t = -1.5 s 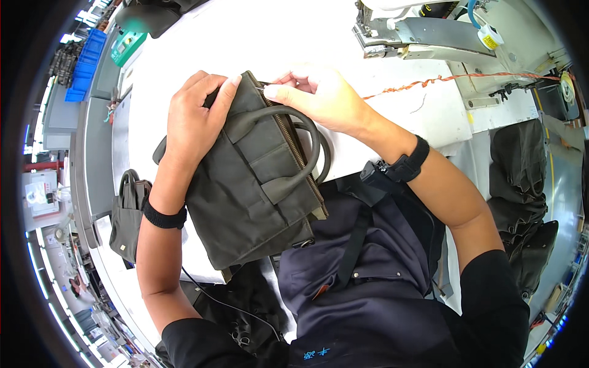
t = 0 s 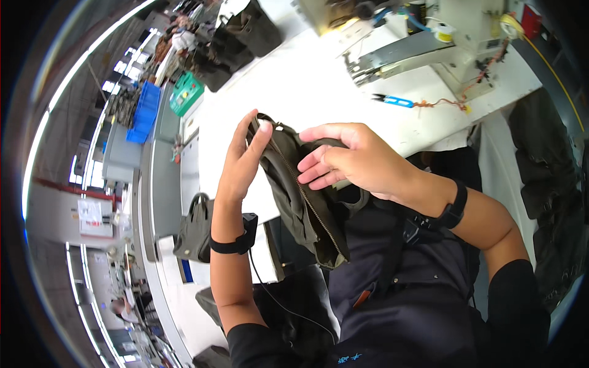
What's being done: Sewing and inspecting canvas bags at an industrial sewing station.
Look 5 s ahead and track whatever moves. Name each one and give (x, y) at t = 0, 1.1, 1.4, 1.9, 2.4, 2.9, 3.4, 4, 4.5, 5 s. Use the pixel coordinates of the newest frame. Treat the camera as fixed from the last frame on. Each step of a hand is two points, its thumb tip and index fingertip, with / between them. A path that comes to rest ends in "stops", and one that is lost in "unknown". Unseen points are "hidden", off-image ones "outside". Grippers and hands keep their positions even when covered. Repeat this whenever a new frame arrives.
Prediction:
olive canvas bag: (304, 189) (285, 206) (284, 205) (284, 206) (294, 202) (289, 205) (287, 208) (281, 211) (246, 94) (286, 3)
left hand: (262, 119)/(264, 111) (211, 165)/(225, 167) (223, 172)/(228, 168) (226, 172)/(233, 165) (224, 177)/(234, 168) (237, 176)/(241, 165) (237, 240)/(246, 235) (338, 249)/(299, 238) (239, 114)/(237, 111) (278, 4)/(278, 7)
right hand: (322, 154)/(304, 143) (328, 165)/(303, 138) stops

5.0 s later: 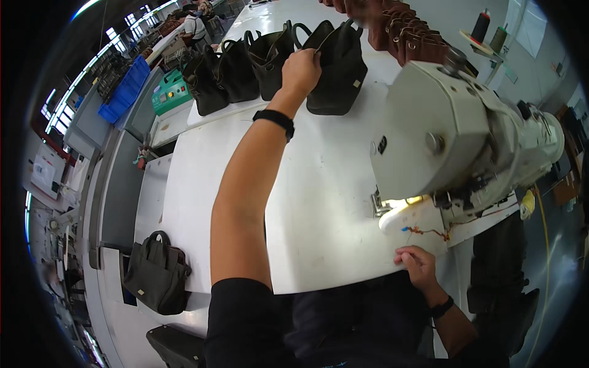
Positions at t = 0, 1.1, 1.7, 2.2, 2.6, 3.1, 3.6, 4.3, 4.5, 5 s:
olive canvas bag: (335, 72) (294, 110) (294, 110) hidden hidden hidden hidden hidden hidden hidden
olive canvas bag: (157, 274) (157, 274) (181, 264) (333, 304) (327, 341) (334, 351) (325, 345) (329, 356) (331, 354) (336, 354)
left hand: (315, 55)/(312, 57) (176, 195)/(160, 190) (157, 190)/(160, 202) (184, 236)/(198, 241) (214, 294)/(231, 299) (265, 290)/(276, 271) (315, 253)/(299, 242) (321, 245)/(313, 230) (325, 255)/(316, 241) (328, 253)/(316, 238)
right hand: (403, 255)/(396, 252) (407, 246)/(400, 244) (392, 245)/(385, 244) (317, 301)/(334, 247) (290, 294)/(307, 267) (314, 235)/(305, 222) (340, 260)/(343, 248) (349, 260)/(341, 252) (351, 266)/(342, 254) (356, 270)/(348, 259)

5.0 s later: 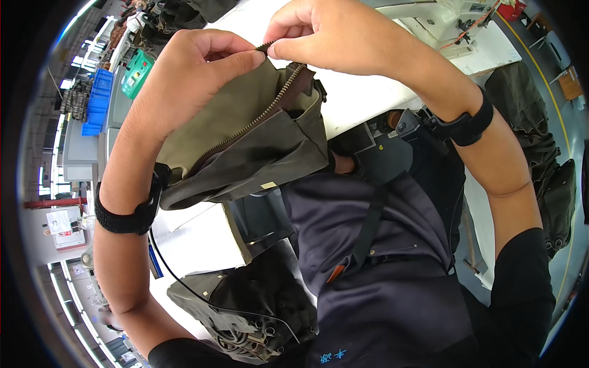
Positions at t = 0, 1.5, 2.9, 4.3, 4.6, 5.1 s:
olive canvas bag: (250, 138) (258, 135) (258, 137) (257, 144) (272, 157) (288, 192)
left hand: (257, 57)/(250, 60) (246, 73)/(252, 53) (249, 67)/(256, 59) (261, 79)/(258, 69) (264, 88)/(267, 74) (227, 83)/(231, 77)
right hand: (284, 50)/(281, 54) (275, 46)/(282, 68) (298, 58)/(291, 53) (306, 84)/(315, 85) (298, 79)/(304, 78) (254, 80)/(254, 79)

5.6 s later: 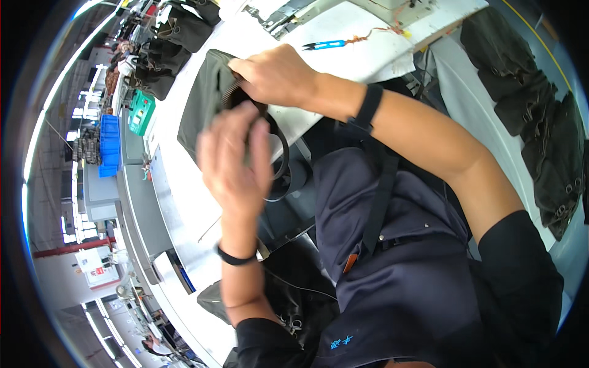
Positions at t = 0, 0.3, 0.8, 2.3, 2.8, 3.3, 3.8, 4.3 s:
olive canvas bag: (214, 99) (231, 115) (230, 115) (226, 33) (217, 59) (260, 50) (224, 62) (222, 63)
left hand: (263, 123)/(253, 104) (315, 128)/(290, 113) (232, 122)/(248, 94) (238, 4)/outside (224, 29)/(234, 23) (213, 17)/(221, 9) (225, 46)/(234, 33) (233, 52)/(243, 39)
right hand: (248, 78)/(242, 70) (273, 75)/(260, 65) (304, 93)/(280, 78) (300, 11)/(297, 10) (276, 5)/(278, 5) (264, 6)/(269, 7) (275, 16)/(278, 15) (278, 20)/(279, 21)

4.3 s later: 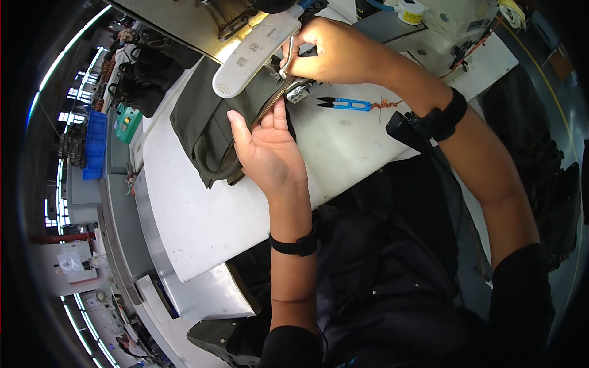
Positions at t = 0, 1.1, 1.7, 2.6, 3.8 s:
olive canvas bag: (214, 124) (222, 116) (217, 112) (230, 119) (255, 114)
left hand: (229, 114)/(241, 88) (239, 68)/(264, 45) (255, 93)/(267, 91) (267, 95)/(279, 93) (240, 105)/(236, 109)
right hand: (290, 70)/(291, 68) (280, 38)/(297, 47) (286, 51)/(296, 50) (290, 48)/(296, 42) (288, 50)/(293, 41)

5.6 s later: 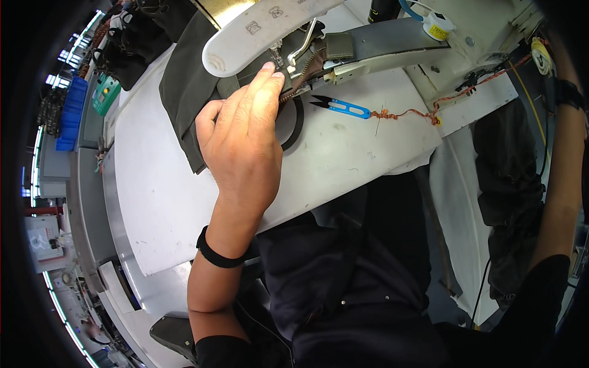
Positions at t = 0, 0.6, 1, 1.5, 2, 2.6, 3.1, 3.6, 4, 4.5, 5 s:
olive canvas bag: (207, 92) (209, 92) (211, 93) (201, 91) (210, 77) (214, 88) (212, 89) (206, 91) (207, 91) (200, 91) (202, 90)
left hand: (258, 106)/(278, 78) (261, 108)/(280, 80) (259, 111)/(279, 80) (235, 113)/(257, 80) (247, 100)/(277, 64) (255, 114)/(276, 80) (257, 111)/(277, 74) (260, 113)/(275, 76) (258, 106)/(272, 75) (272, 92)/(279, 81) (265, 91)/(272, 78)

